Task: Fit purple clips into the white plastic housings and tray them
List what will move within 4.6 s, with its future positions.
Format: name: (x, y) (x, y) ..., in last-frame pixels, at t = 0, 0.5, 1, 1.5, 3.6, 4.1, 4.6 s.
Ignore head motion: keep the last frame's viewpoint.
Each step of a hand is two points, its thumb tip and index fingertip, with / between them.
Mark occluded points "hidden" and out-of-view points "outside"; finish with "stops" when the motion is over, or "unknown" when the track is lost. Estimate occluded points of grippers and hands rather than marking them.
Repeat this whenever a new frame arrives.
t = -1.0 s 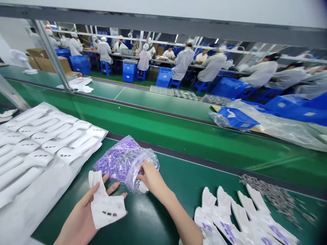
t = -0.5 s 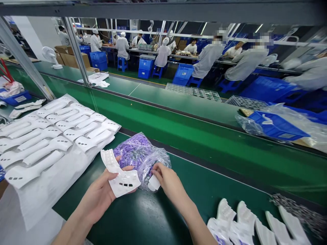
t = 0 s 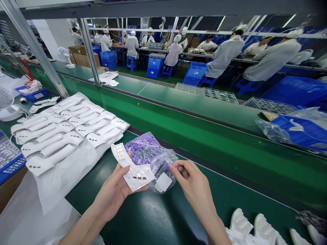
white plastic housing: (133, 171) (136, 171) (138, 172) (138, 171) (215, 203) (207, 207) (207, 207)
white plastic housing: (47, 161) (47, 161) (47, 161) (47, 161) (53, 155) (52, 147) (124, 177)
purple clip: (170, 165) (144, 180) (146, 181) (150, 181) hidden (203, 221) (203, 221)
left hand: (130, 163)/(126, 154) (136, 168)/(127, 153) (144, 176)/(130, 154) (145, 175)/(132, 152) (62, 158)/(58, 156) (66, 153)/(59, 149) (121, 149)/(132, 141)
right hand: (167, 166)/(170, 171) (151, 175)/(152, 181) (150, 175)/(153, 167) (151, 175)/(153, 173) (189, 195)/(191, 190) (158, 168)/(157, 170) (161, 180)/(160, 183)

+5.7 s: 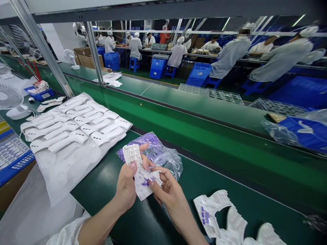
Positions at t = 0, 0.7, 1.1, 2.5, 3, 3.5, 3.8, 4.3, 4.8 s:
white plastic housing: (209, 210) (209, 210) (209, 210) (209, 210) outside outside stops
white plastic housing: (140, 174) (142, 174) (141, 173) (193, 190) (229, 226) (246, 239) stops
white plastic housing: (71, 138) (71, 138) (71, 138) hidden hidden (121, 183) (140, 176) (148, 165) (148, 165)
purple clip: (147, 182) (148, 182) (146, 180) (191, 200) (216, 226) outside stops
left hand: (138, 160)/(148, 148) (139, 156)/(150, 152) (134, 152)/(140, 144) unknown
right hand: (150, 177)/(151, 172) (152, 174)/(152, 172) (151, 181)/(147, 172) (193, 198)/(193, 189) (219, 229)/(214, 211) (161, 177)/(161, 172) (159, 169)/(160, 171) (164, 170)/(158, 171) (161, 171)/(160, 174)

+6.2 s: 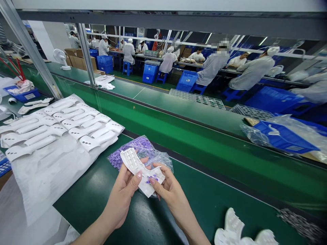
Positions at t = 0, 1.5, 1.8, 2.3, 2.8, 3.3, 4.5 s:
white plastic housing: (142, 173) (142, 175) (143, 176) (143, 175) (143, 177) (145, 176) (155, 172)
left hand: (141, 169)/(137, 153) (150, 179)/(144, 180) (153, 181)/(145, 179) (150, 179)/(145, 179) (148, 178)/(148, 176) (150, 179)/(148, 173) (153, 174)/(153, 167)
right hand: (152, 176)/(153, 166) (153, 180)/(153, 175) (154, 180)/(154, 178) (152, 180)/(151, 177) (152, 185)/(148, 174) (150, 184)/(150, 175) (159, 184)/(158, 178)

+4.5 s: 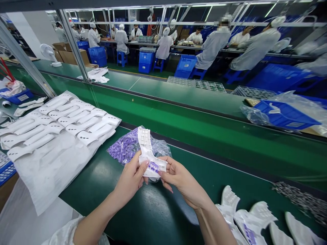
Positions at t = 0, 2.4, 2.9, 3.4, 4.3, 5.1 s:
white plastic housing: (149, 157) hidden hidden (203, 190) stops
white plastic housing: (26, 148) outside (123, 145) (142, 158) (138, 158) (139, 155)
purple clip: (153, 167) hidden hidden hidden hidden (202, 196)
purple clip: hidden hidden hidden hidden (164, 159) (147, 159)
left hand: (149, 160)/(150, 154) outside (119, 154)/(122, 137) (141, 155)/(136, 144) (138, 154)/(129, 142) (141, 156)/(126, 140)

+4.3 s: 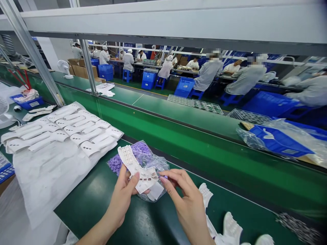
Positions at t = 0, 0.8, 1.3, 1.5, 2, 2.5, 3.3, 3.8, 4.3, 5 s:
white plastic housing: (139, 173) (138, 171) (142, 174) (143, 173) (144, 173) (141, 171) (167, 197) (201, 206) (200, 208) (198, 213)
white plastic housing: (94, 146) (94, 146) (94, 146) (94, 146) (94, 146) (94, 146) (94, 146) (94, 146) (99, 145) (91, 128)
purple clip: (164, 177) (147, 175) (148, 180) (148, 180) (150, 180) (149, 180) (163, 210) hidden hidden hidden
left hand: (140, 169)/(131, 156) (143, 171)/(128, 154) (147, 176)/(136, 158) (148, 177)/(138, 157) (149, 177)/(142, 160) (149, 177)/(137, 156) (164, 194)/(167, 183) (199, 219)/(195, 204) (106, 147)/(108, 140) (88, 136)/(88, 132)
right hand: (161, 178)/(157, 175) (151, 176)/(151, 174) (149, 177)/(150, 170) (150, 176)/(152, 170) (153, 175)/(154, 171) (152, 179)/(152, 171) (186, 173)/(185, 164) unknown

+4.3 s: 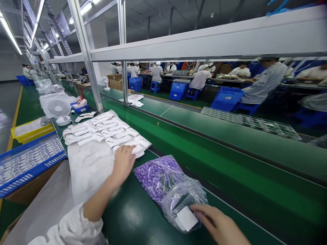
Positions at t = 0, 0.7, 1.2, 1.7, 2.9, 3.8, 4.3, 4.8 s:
white plastic housing: (129, 152) (124, 136) (161, 184) (171, 190) (177, 195) (172, 192) (190, 226) (217, 237)
purple clip: hidden hidden (204, 199) (183, 201) (179, 207) (176, 203) outside (216, 244)
left hand: (136, 156)/(138, 149) (121, 142)/(122, 139) (159, 175)/(160, 170) (170, 187)/(162, 170) (180, 201)/(172, 179) (177, 197)/(173, 184) (186, 229)/(190, 225) (182, 190)/(188, 188)
right hand: (189, 208)/(183, 203) (176, 204)/(177, 207) (202, 197)/(199, 194) (190, 201)/(185, 196) (187, 202)/(186, 196) (183, 204)/(179, 194) (201, 211)/(197, 202) (205, 220)/(201, 221)

